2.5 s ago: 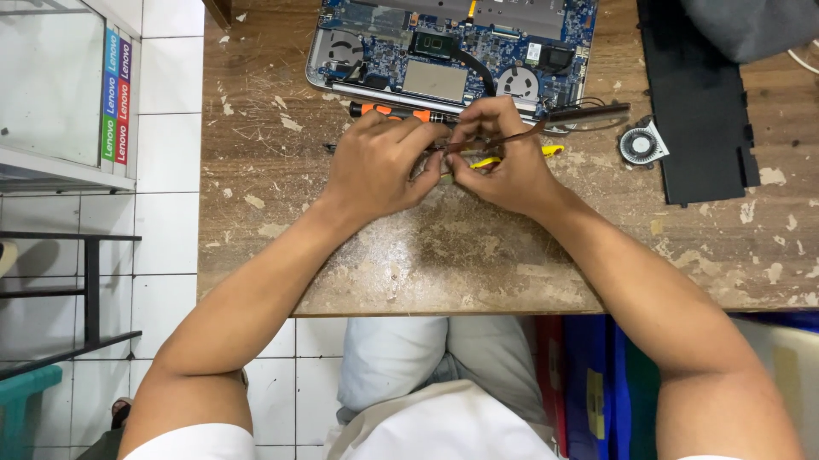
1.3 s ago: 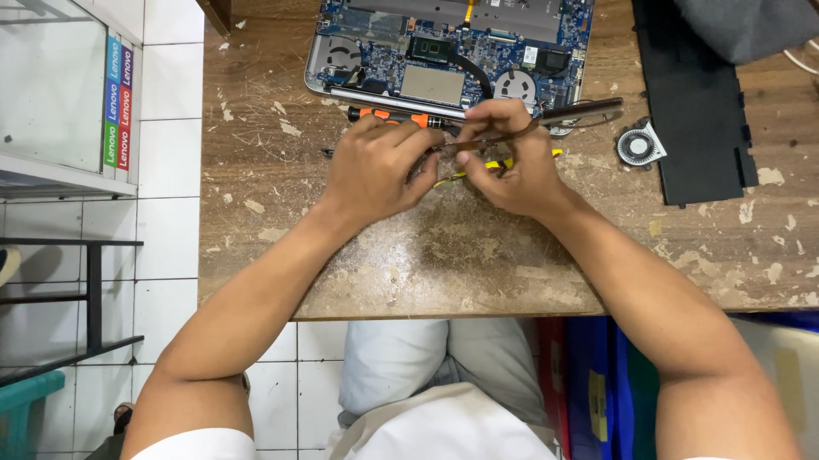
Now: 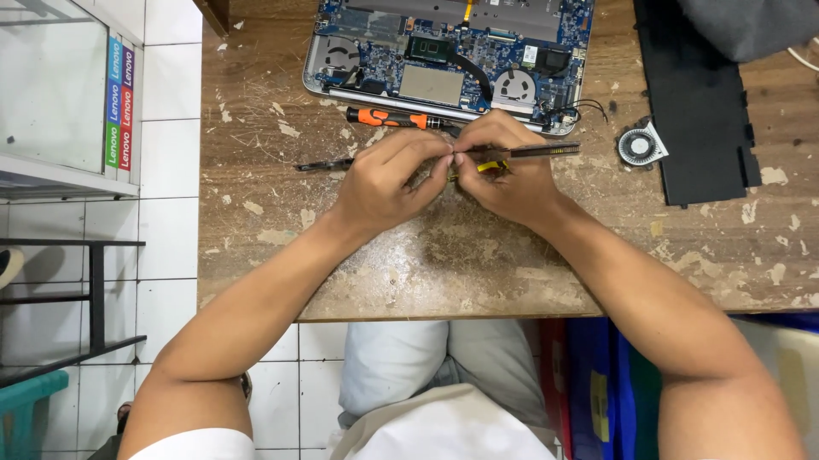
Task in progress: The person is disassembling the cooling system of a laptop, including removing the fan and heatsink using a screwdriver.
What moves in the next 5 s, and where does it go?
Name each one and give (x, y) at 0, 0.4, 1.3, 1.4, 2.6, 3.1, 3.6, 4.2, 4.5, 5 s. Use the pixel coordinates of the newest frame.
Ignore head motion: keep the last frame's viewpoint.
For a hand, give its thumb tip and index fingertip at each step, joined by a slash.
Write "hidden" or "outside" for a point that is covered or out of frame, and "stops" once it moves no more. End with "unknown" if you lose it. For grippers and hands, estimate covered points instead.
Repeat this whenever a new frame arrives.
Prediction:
black and copper heatsink assembly: (448, 155) (447, 155) (443, 156) (443, 152) (436, 147) (433, 143) (435, 142) (439, 147) (439, 148) (444, 155)
left hand: (452, 158)/(456, 150) (450, 159)/(454, 151) (450, 160)/(452, 161) (447, 153)/(453, 151) (422, 160)/(433, 103) (413, 161)/(422, 105) (420, 165)/(418, 109) (425, 168)/(421, 127) (425, 169)/(423, 131) (430, 172)/(431, 136)
right hand: (452, 150)/(451, 148) (452, 154)/(449, 152) (448, 157)/(445, 155) (450, 151)/(451, 150) (449, 157)/(450, 134) (451, 152)/(464, 130) (461, 150)/(473, 118) (460, 165)/(470, 113) (457, 166)/(460, 110) (467, 140)/(467, 134)

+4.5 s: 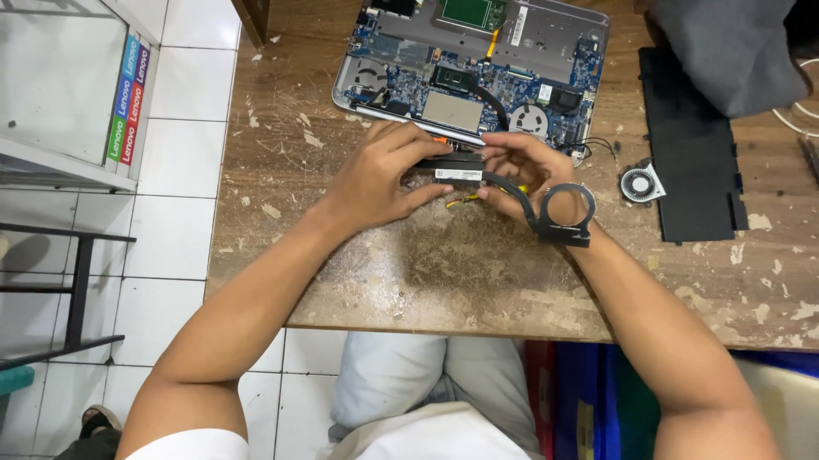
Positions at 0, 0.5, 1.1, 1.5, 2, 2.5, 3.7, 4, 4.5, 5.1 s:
black and copper heatsink assembly: (461, 171) (465, 178) (470, 190) (471, 196) (475, 182) (478, 176) (482, 181) (478, 176) (480, 182) (466, 174)
left hand: (445, 189)/(448, 154) (450, 192)/(456, 159) (457, 202)/(466, 168) (458, 208)/(469, 173) (461, 199)/(462, 169) (467, 196)/(467, 161) (469, 197)/(470, 165) (463, 192)/(466, 162) (476, 197)/(496, 162) (468, 190)/(482, 146)
right hand: (475, 189)/(483, 138) (487, 166)/(488, 161) (493, 177)/(492, 174) (499, 184)/(493, 187) (502, 166)/(492, 172) (496, 158)/(491, 157) (503, 166)/(497, 176) (497, 161)/(492, 154) (493, 165)/(489, 165) (493, 176)/(494, 172)

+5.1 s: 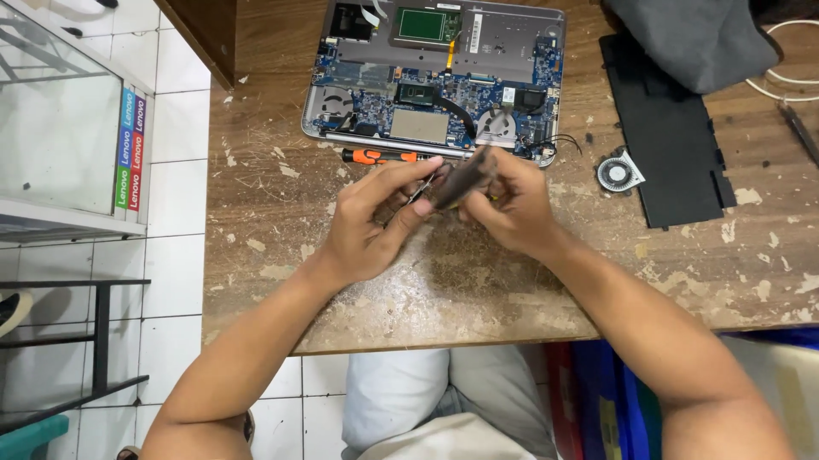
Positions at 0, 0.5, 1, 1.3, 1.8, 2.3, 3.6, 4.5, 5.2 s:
black and copper heatsink assembly: (429, 189) (439, 192) (443, 194) (446, 197) (446, 197) (444, 190) (419, 186) (421, 199) (425, 205)
yellow toothbrush: (496, 201) (496, 201) (496, 201) (496, 201) (496, 201) (496, 201) (482, 200) (493, 181) (502, 172)
left hand: (427, 206)/(435, 163) (431, 204)/(454, 170) (435, 200)/(460, 178) (436, 205)/(463, 181) (438, 206)/(464, 181) (438, 203)/(458, 178) (417, 203)/(429, 172) (420, 213)/(433, 189) (420, 227)/(428, 192)
right hand: (460, 187)/(460, 183) (470, 174)/(466, 174) (465, 180)/(462, 176) (467, 185)/(465, 179) (469, 185)/(469, 181) (465, 187)/(469, 173) (487, 177)/(486, 165) (488, 195)/(486, 177) (495, 182)/(487, 170)

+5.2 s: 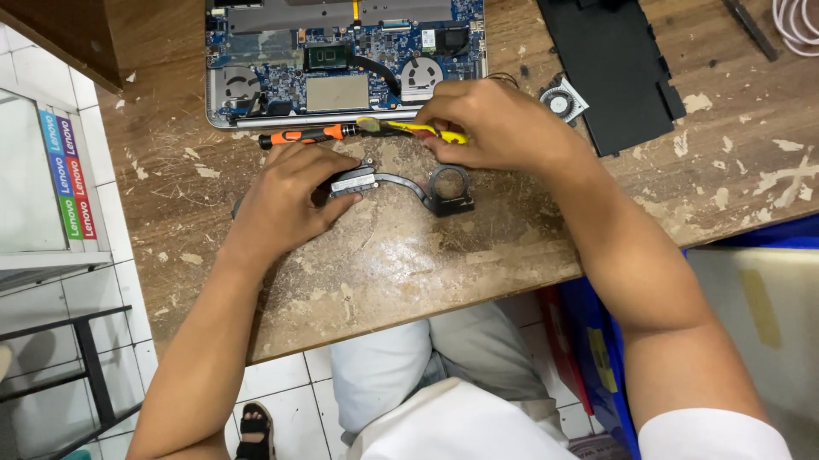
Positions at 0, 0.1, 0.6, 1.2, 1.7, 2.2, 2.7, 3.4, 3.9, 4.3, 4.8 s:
black and copper heatsink assembly: (357, 180) (356, 180) (357, 179) (359, 180) (360, 178) (361, 175) (363, 172) (359, 169) (352, 169) (329, 162) (315, 153)
yellow toothbrush: (422, 129) (420, 121) (417, 132) (428, 150) (394, 147) (430, 148) stops
small silver and black cooling fan: (561, 103) (561, 103) (561, 103) (561, 103) (561, 103) (561, 103) (559, 102) (556, 99) (556, 104) (542, 127) (468, 171)
left hand: (358, 205)/(357, 166) (360, 204)/(357, 165) (359, 200)/(355, 162) (357, 201)/(354, 163) (363, 194)/(361, 164) (368, 192)/(366, 165) (371, 190)/(369, 158) (366, 187)/(365, 148) (366, 192)/(360, 145) (344, 178)/(336, 140) (332, 163)/(318, 130)
right hand: (428, 140)/(417, 128) (432, 132)/(422, 120) (434, 138)/(422, 129) (430, 158)/(421, 147) (411, 181)/(405, 171) (455, 184)/(465, 190) (563, 120)/(562, 117) (542, 116)/(553, 81) (553, 130)/(553, 77) (540, 157)/(536, 96) (483, 196)/(446, 144)

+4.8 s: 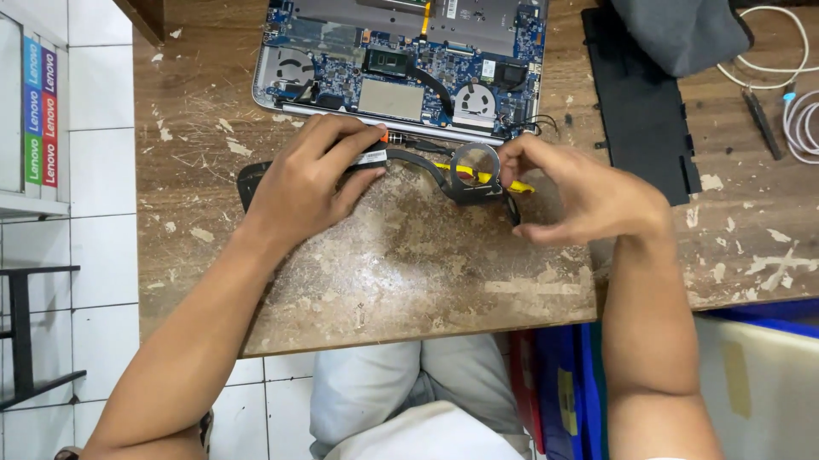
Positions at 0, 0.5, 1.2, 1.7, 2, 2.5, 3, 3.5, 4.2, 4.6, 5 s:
black and copper heatsink assembly: (371, 156) (369, 156) (380, 189) (381, 198) stops
small silver and black cooling fan: (511, 204) (518, 134) (510, 151) (458, 179) (425, 181) stops
left hand: (384, 169)/(379, 135) (381, 170)/(376, 134) (388, 210)/(398, 174) (426, 234)/(417, 140) (419, 210)/(412, 145) (412, 212)/(414, 154) (411, 220)/(410, 162) (408, 215)/(403, 159) (409, 218)/(402, 159) (408, 215)/(401, 155) (413, 217)/(408, 155)
right hand: (521, 230)/(498, 175) (518, 163)/(514, 94) (506, 182)/(574, 89) (469, 207)/(504, 133) (432, 201)/(438, 140) (441, 209)/(466, 157) (433, 234)/(447, 137) (426, 247)/(414, 160) (434, 251)/(446, 141) (431, 258)/(411, 150) (439, 206)/(415, 161)

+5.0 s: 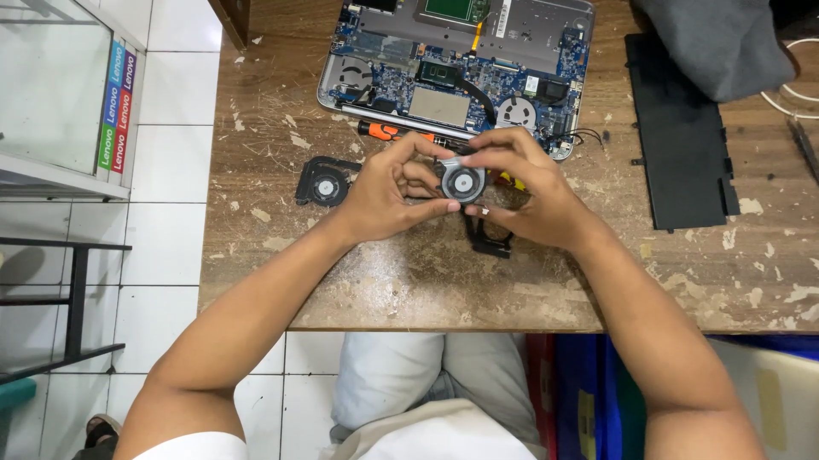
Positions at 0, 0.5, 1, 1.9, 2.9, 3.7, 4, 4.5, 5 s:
right hand: (476, 204)/(460, 159) (470, 207)/(468, 147) (470, 207)/(474, 147) (470, 202)/(513, 175) (464, 205)/(459, 158) (464, 207)/(464, 153) (469, 207)/(505, 177) (466, 209)/(476, 145) (467, 209)/(516, 183)

